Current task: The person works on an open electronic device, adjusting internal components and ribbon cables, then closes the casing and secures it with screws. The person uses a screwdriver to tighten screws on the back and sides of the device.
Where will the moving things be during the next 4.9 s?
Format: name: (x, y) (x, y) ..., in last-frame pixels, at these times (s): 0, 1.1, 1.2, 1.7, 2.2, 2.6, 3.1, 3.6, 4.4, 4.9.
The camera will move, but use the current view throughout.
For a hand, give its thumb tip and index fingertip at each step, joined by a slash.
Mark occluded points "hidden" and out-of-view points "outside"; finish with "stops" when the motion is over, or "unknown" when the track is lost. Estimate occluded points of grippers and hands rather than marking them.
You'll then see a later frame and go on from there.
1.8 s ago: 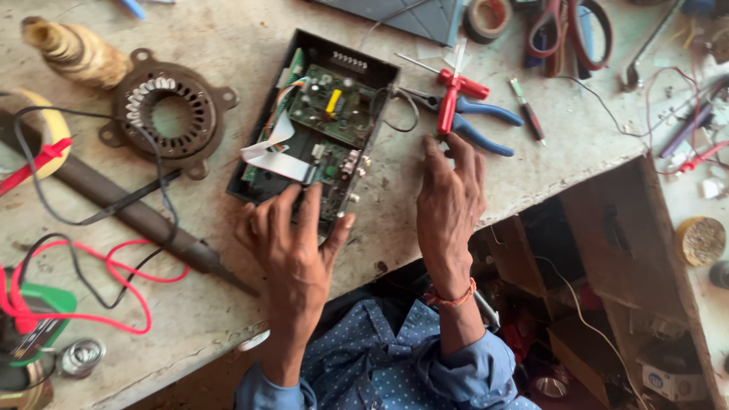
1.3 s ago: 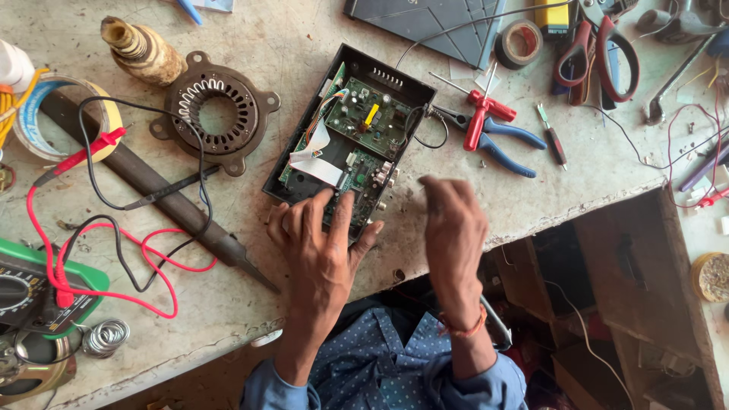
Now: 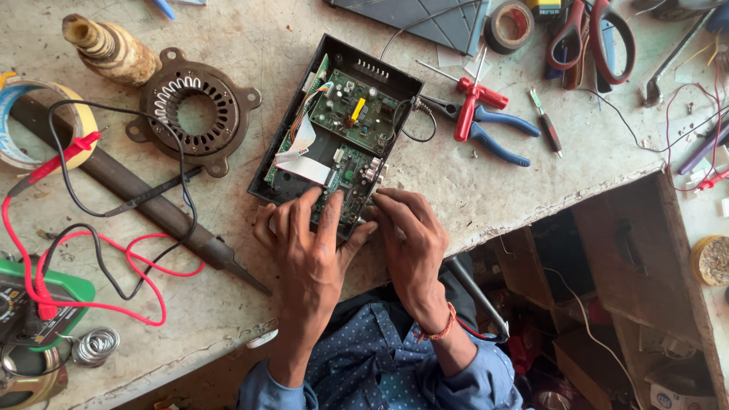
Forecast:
open black set-top box with circuit boards: (337, 137) (330, 136) (329, 137) (328, 136) (330, 137) (329, 136) (328, 137) (326, 138) (320, 141) (329, 138)
left hand: (372, 224)/(336, 194) (367, 228)/(330, 197) (366, 227)/(328, 196) (364, 228)/(328, 199) (367, 228)/(328, 199) (365, 228)/(329, 201) (365, 230)/(329, 201) (362, 228)/(327, 199) (353, 227)/(319, 199) (365, 231)/(329, 200)
right hand: (379, 212)/(378, 196) (367, 219)/(370, 200) (366, 218)/(369, 200) (363, 217)/(370, 198) (363, 220)/(369, 197) (362, 216)/(366, 197) (363, 215)/(372, 202) (357, 207)/(371, 213) (357, 224)/(364, 202) (364, 213)/(372, 204)

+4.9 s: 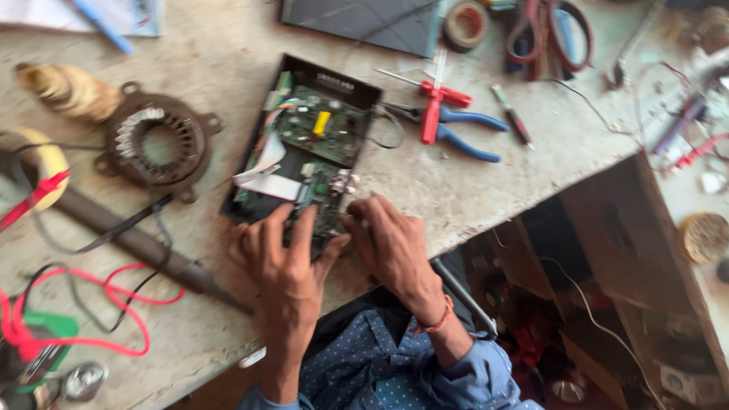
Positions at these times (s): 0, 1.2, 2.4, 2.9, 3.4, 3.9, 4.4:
left hand: (348, 240)/(309, 213) (331, 236)/(296, 214) (346, 253)/(262, 196) (350, 256)/(271, 200) (351, 256)/(277, 200) stops
right hand: (347, 222)/(354, 212) (327, 223)/(339, 223) (339, 239)/(342, 219) (336, 239)/(348, 225) (343, 238)/(352, 223) (346, 227)/(354, 208) (346, 225)/(351, 212)

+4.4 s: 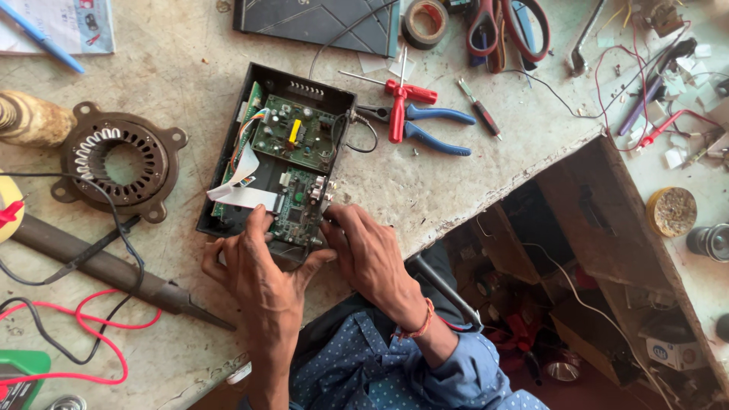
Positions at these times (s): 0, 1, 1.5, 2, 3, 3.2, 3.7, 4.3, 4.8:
small metal screw: (415, 151) (415, 151) (415, 151) (385, 166) (328, 195) (324, 194) (323, 196) hidden hidden
left hand: (338, 257)/(257, 208) (343, 257)/(269, 207) (344, 257)/(272, 206) (328, 236)/(286, 208) (312, 210)/(311, 174) (313, 207)/(309, 177) (314, 205)/(307, 176) (324, 203)/(310, 172) (326, 201)/(311, 177)
right hand: (327, 230)/(331, 216) (335, 218)/(340, 206) (338, 216)/(342, 204) (391, 182)/(399, 164) (332, 196)/(344, 177) (329, 199)/(340, 181) (328, 197)/(331, 184) (338, 184)/(353, 176) (378, 150)/(398, 132)

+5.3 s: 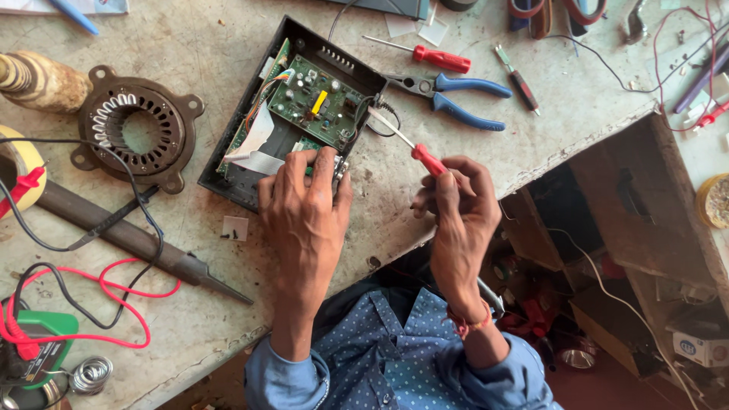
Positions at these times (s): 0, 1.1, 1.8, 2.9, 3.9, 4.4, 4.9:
red-handled screwdriver: (424, 157) (406, 191) (401, 198) (403, 195) (403, 201) (404, 197) (406, 194)
right hand: (446, 175)/(441, 163) (430, 203)/(424, 190) (405, 197)/(406, 196) (415, 191)/(409, 195) (416, 193)/(404, 211) (419, 188)/(406, 203) (415, 193)/(412, 189)

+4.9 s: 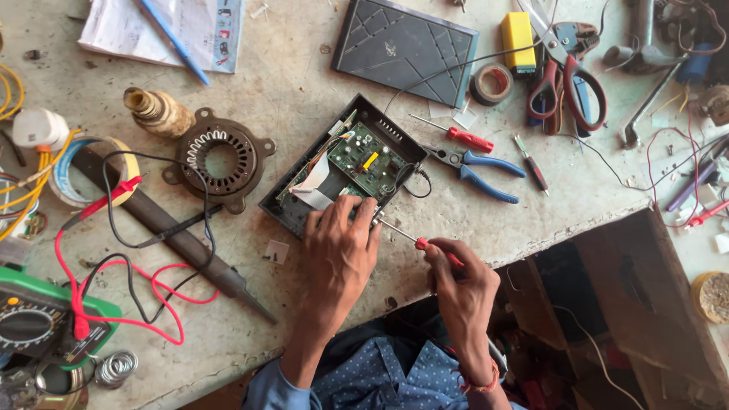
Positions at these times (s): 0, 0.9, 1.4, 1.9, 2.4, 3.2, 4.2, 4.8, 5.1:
red-handled screwdriver: (426, 246) (437, 254) (503, 145) (509, 148) (516, 152) stops
left hand: (380, 226)/(372, 202) (381, 225)/(372, 190) (390, 231)/(356, 170) (368, 216)/(372, 181) (380, 226)/(351, 185) (319, 199)/(312, 185) (321, 205)/(323, 184) stops
right hand: (431, 248)/(428, 244) (438, 256)/(437, 247) (491, 149)/(501, 122) (402, 79)/(410, 2) (334, 158)/(316, 143) (356, 155)/(335, 153) (368, 181)/(345, 183) (363, 183)/(351, 181) (365, 181)/(355, 178)

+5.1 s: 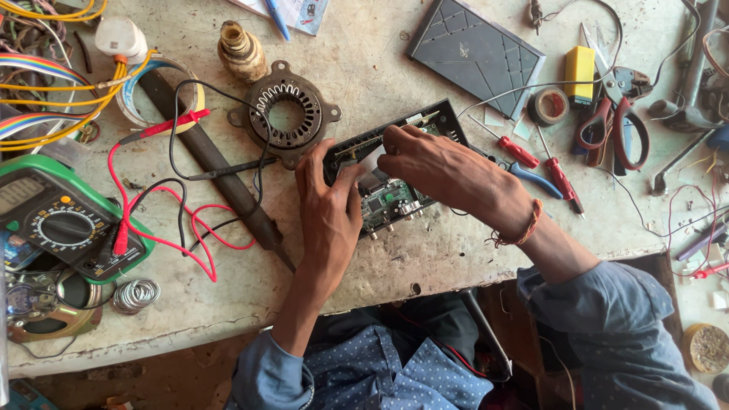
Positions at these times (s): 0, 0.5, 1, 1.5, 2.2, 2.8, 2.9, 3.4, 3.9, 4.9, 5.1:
right hand: (403, 172)/(394, 166) (402, 174)/(391, 170) (402, 173)/(393, 166) (402, 173)/(387, 170) (409, 178)/(390, 170) (398, 180)/(382, 172) (396, 177)/(377, 169) (399, 180)/(386, 171) (398, 182)/(378, 169) (393, 175)/(380, 172) (389, 177)/(374, 174)

